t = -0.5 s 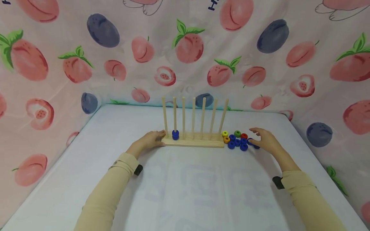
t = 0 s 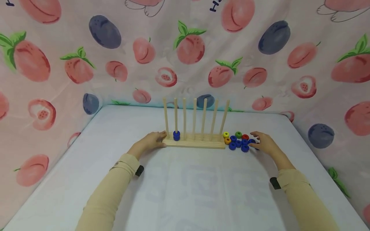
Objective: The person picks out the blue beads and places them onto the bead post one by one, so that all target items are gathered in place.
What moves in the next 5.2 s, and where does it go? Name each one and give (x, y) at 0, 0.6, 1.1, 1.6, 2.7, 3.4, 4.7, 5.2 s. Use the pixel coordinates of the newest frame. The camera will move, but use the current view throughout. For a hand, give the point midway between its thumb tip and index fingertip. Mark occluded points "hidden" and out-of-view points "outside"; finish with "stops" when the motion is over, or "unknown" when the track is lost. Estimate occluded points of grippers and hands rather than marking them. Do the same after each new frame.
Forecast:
blue bead: (252, 142) (252, 142) (253, 141) (253, 141) (251, 139) (237, 135) (213, 135) (207, 134)
right hand: (250, 140) (252, 142) (253, 144) (253, 142) (250, 140) (236, 136) (212, 136) (206, 136)

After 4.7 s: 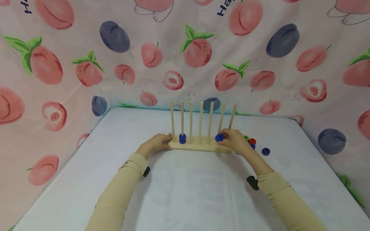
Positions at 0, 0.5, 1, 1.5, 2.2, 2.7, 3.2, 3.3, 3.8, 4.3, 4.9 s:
blue bead: (219, 138) (213, 137) (207, 136) (198, 131) (191, 123) (188, 118) (188, 111) (188, 109) (185, 101) (183, 99) (182, 98)
right hand: (219, 139) (213, 139) (205, 137) (197, 133) (191, 125) (188, 120) (189, 111) (188, 110) (185, 102) (184, 99) (182, 99)

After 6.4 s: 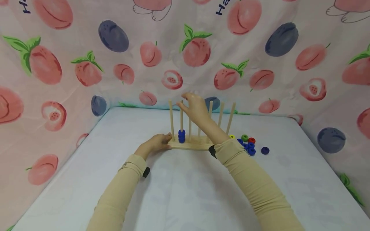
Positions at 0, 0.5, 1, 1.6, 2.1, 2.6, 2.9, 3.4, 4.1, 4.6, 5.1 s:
right hand: (180, 100) (181, 100) (186, 102) (199, 113) (212, 121) (228, 130) (236, 137) (247, 147) (254, 150) stops

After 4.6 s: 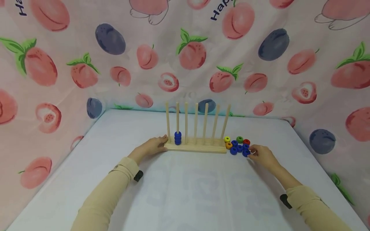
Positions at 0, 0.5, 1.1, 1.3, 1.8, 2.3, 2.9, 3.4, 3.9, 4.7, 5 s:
blue bead: (246, 153) (247, 153) (247, 154) (247, 155) (245, 153) (240, 152) (235, 149) (227, 148) (220, 146) (209, 144) (204, 141)
right hand: (249, 153) (248, 154) (248, 155) (248, 155) (246, 154) (242, 153) (236, 150) (228, 149) (221, 146) (210, 145) (205, 142)

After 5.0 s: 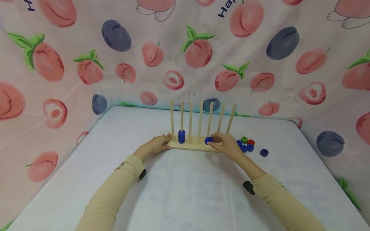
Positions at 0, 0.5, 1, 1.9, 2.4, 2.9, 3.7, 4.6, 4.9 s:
blue bead: (209, 141) (202, 134) (197, 126) (187, 108) (186, 101) (182, 101) (183, 99) (182, 129) (182, 129)
right hand: (209, 141) (203, 135) (197, 126) (188, 109) (188, 102) (183, 102) (183, 99) (185, 100) (185, 101)

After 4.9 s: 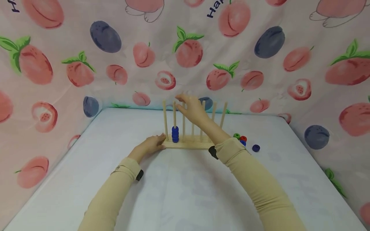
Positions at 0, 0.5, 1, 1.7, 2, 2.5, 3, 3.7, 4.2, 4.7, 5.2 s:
right hand: (177, 101) (185, 105) (194, 114) (215, 123) (221, 126) (231, 131) (240, 140) (242, 142) (242, 144) (242, 142) (244, 140)

